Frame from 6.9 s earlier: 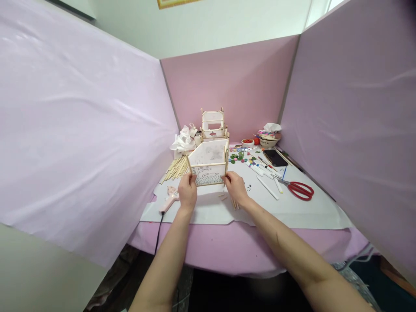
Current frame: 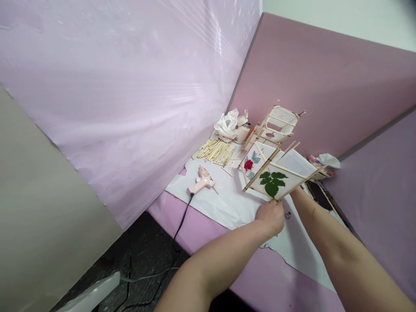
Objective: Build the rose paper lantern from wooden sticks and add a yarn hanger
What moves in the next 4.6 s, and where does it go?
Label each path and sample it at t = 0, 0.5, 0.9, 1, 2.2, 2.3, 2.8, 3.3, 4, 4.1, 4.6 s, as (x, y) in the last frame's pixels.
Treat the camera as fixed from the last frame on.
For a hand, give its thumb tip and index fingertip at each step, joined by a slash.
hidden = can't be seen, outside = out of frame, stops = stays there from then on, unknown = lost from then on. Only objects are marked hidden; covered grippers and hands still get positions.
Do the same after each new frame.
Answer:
stick-framed paper lantern with rose, leaf and calligraphy panels: (276, 172) (275, 171) (275, 171) (272, 170) (272, 170) (272, 170) (272, 171) (269, 169) (267, 167) stops
left hand: (282, 215)/(281, 208) (280, 213)/(281, 205) (276, 203)/(272, 200) (276, 203)/(270, 199) (260, 195)/(256, 185) (261, 195)/(258, 185) (257, 191)/(254, 181) (259, 196)/(253, 179) (252, 190)/(249, 177) (252, 190)/(249, 177) (250, 193)/(246, 175)

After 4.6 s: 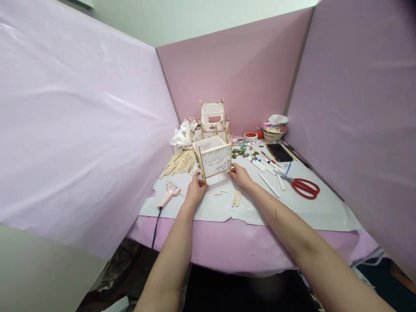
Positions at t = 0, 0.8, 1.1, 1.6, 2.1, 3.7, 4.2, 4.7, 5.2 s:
left hand: (207, 186)/(200, 173) (202, 151)/(203, 151) (203, 151)/(202, 153) (202, 152)/(204, 150) (201, 152)/(204, 153) (216, 151)/(217, 151) (220, 149)/(221, 152) stops
right hand: (229, 173)/(228, 167) (230, 173)/(228, 166) (230, 171)/(229, 167) (232, 171)/(231, 167) (229, 170)/(229, 166) (195, 278)/(184, 267) unknown

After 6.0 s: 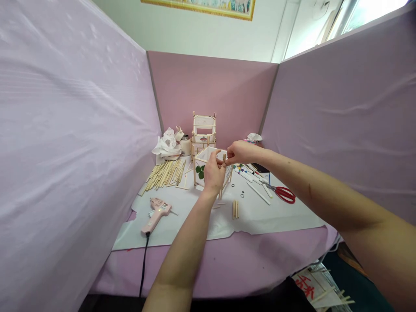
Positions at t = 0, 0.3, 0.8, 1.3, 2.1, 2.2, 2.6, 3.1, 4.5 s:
left hand: (225, 164)/(222, 152) (225, 162)/(226, 156) (221, 166)/(227, 154) (225, 165)/(226, 159) (224, 163)/(221, 156) (223, 164)/(222, 155) (224, 164)/(224, 154) (223, 164)/(223, 156) (230, 151)/(229, 150)
right hand: (227, 164)/(233, 163) (233, 171)/(233, 175) (221, 165)/(227, 171) (244, 162)/(239, 162) (220, 160)/(224, 160) (221, 160)/(224, 160) (233, 158)/(230, 157) (243, 154)/(240, 152) (224, 168)/(223, 170)

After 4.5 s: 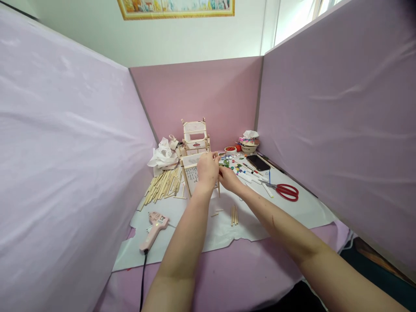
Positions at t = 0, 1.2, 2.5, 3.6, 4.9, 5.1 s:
small black rubber band: hidden (242, 193) (231, 203) (231, 213) (211, 167) (214, 170)
left hand: (218, 156)/(218, 155) (214, 165)/(213, 164) (228, 204)/(230, 205) (227, 206)/(229, 209) (213, 171)/(211, 163) (213, 169)/(212, 165)
right hand: (217, 174)/(216, 176) (244, 192)/(241, 194) (233, 200)/(234, 201) (237, 214)/(232, 212) (215, 171)/(218, 174) (220, 173)/(219, 173)

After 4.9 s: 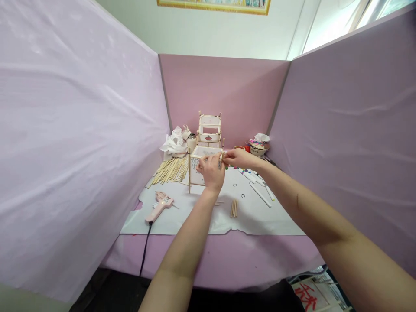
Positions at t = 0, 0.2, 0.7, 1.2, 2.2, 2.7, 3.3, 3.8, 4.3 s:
small black rubber band: (243, 196) (243, 196) (243, 196) (243, 196) hidden hidden hidden (245, 197) (222, 193)
left hand: (223, 163)/(222, 155) (223, 162)/(223, 158) (222, 161)/(221, 158) (223, 163)/(217, 153) (219, 161)/(219, 154) (219, 161)/(219, 156) (220, 161)/(219, 158) (200, 181)/(196, 173) (191, 186)/(189, 174)
right hand: (225, 163)/(227, 166) (230, 165)/(228, 166) (229, 157)/(223, 148) (227, 161)/(222, 155) (236, 173)/(223, 169) (226, 163)/(218, 155) (229, 164)/(220, 157) (246, 196)/(247, 197) (223, 192)/(222, 189)

